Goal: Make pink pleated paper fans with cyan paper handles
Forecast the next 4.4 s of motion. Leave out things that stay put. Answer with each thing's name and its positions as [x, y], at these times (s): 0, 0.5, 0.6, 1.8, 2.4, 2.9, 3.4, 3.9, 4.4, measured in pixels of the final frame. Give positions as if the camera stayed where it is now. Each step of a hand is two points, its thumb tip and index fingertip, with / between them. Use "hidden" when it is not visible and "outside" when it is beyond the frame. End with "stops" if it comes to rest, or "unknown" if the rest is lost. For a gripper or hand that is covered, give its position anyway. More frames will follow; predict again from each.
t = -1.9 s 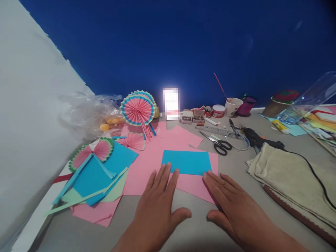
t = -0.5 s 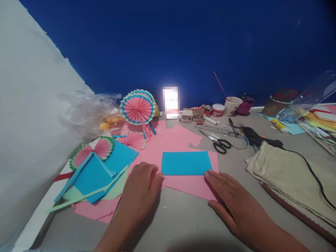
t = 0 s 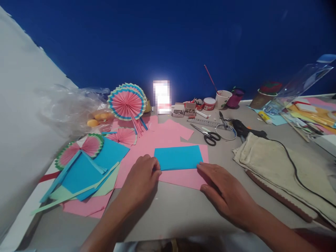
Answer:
cyan paper sheet: [178, 157] [182, 165] [190, 178] [179, 182] [181, 175] [178, 171] [170, 179] [173, 184] [173, 183]
left hand: [157, 171]/[157, 175] [150, 165]/[158, 171] [155, 162]/[169, 165] [176, 162]/[174, 167] [178, 166]/[170, 170] [174, 165]/[170, 168] [178, 153]/[166, 161] [180, 151]/[170, 162] [178, 152]/[176, 163]
right hand: [205, 184]/[197, 167] [191, 153]/[185, 134] [185, 150]/[177, 127] [181, 146]/[187, 150] [186, 141]/[190, 147] [186, 140]/[191, 146] [185, 153]/[183, 152] [183, 153]/[183, 155] [183, 154]/[180, 155]

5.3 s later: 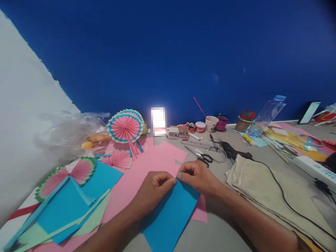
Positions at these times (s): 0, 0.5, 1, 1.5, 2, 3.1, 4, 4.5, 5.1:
cyan paper sheet: [171, 213] [168, 211] [169, 212] [177, 205] [182, 186] [180, 203] [176, 206] [176, 206] [179, 204]
left hand: [176, 179]/[174, 190] [175, 176]/[169, 189] [176, 178]/[173, 189] [175, 181]/[170, 189] [169, 186]/[164, 190] [198, 218]/[190, 186] [150, 197]/[152, 199] [141, 207]/[151, 198] [173, 225]/[170, 188]
right hand: [179, 176]/[182, 183] [179, 179]/[182, 183] [178, 177]/[178, 181] [184, 167]/[187, 173] [190, 158]/[193, 163] [178, 181]/[179, 186] stops

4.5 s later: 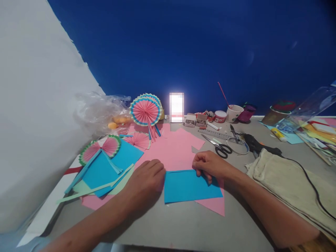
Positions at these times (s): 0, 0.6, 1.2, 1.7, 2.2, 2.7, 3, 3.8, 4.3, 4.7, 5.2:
cyan paper sheet: [191, 186] [194, 185] [191, 185] [194, 184] [191, 183] [196, 184] [194, 183] [181, 176] [180, 166] [179, 179] [201, 148]
left hand: [160, 181]/[168, 176] [188, 201]/[186, 170] [174, 204]/[167, 170] [210, 209]/[195, 172] [167, 168]/[167, 170] [178, 168]/[177, 170] [182, 164]/[184, 169] [174, 161]/[173, 166] [173, 153]/[171, 159] [184, 161]/[184, 166] [168, 146]/[166, 151]
right hand: [193, 166]/[194, 168] [194, 166]/[195, 168] [194, 166]/[194, 168] [195, 165]/[197, 166] [193, 166]/[195, 166] [197, 158]/[194, 157] [196, 168]/[193, 170] [211, 164]/[208, 169] [197, 152]/[200, 155] [191, 158]/[193, 164] [217, 134]/[218, 141]

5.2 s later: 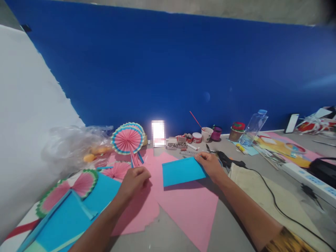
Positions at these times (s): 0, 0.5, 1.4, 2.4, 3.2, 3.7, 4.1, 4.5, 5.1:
cyan paper sheet: [183, 172] [171, 170] [165, 175] [171, 175] [174, 184] stops
left hand: [152, 174]/[150, 180] [156, 169]/[152, 178] [160, 171]/[158, 177] [156, 175]/[160, 176] [164, 194]/[164, 200] [161, 191]/[160, 198] [157, 191]/[156, 198] [156, 193]/[152, 199] [155, 194]/[151, 197]
right hand: [194, 156]/[196, 162] [188, 162]/[187, 163] [179, 172]/[182, 175] [183, 172]/[181, 174] [190, 191]/[190, 196] [192, 189]/[193, 193] [194, 188]/[196, 192] stops

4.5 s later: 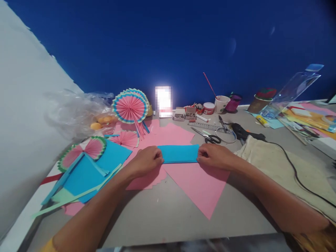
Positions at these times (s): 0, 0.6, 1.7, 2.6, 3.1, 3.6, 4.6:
left hand: [161, 160]/[158, 164] [161, 160]/[157, 163] [170, 167]/[180, 162] [166, 166]/[177, 161] [156, 160]/[155, 165] [156, 160]/[153, 166] [173, 175]/[174, 163]
right hand: [201, 158]/[204, 161] [201, 159]/[203, 161] [205, 159]/[204, 160] [187, 159]/[182, 161] [186, 160]/[179, 166] [184, 161]/[177, 168] [183, 165]/[178, 172]

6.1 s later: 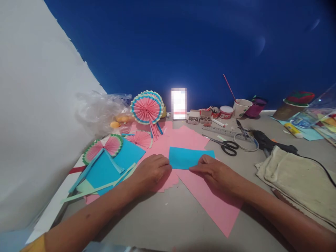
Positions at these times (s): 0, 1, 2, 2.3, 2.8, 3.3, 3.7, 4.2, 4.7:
cyan paper sheet: [190, 159] [190, 159] [189, 155] [196, 159] [204, 160] [206, 163] [207, 163] [205, 162] [204, 167]
right hand: [199, 169]/[193, 180] [199, 169]/[193, 178] [199, 155]/[200, 156] [205, 153]/[208, 159] [214, 152]/[217, 161] [214, 154]/[217, 162] [215, 159]/[212, 161] [228, 158]/[223, 161] [235, 157]/[229, 160]

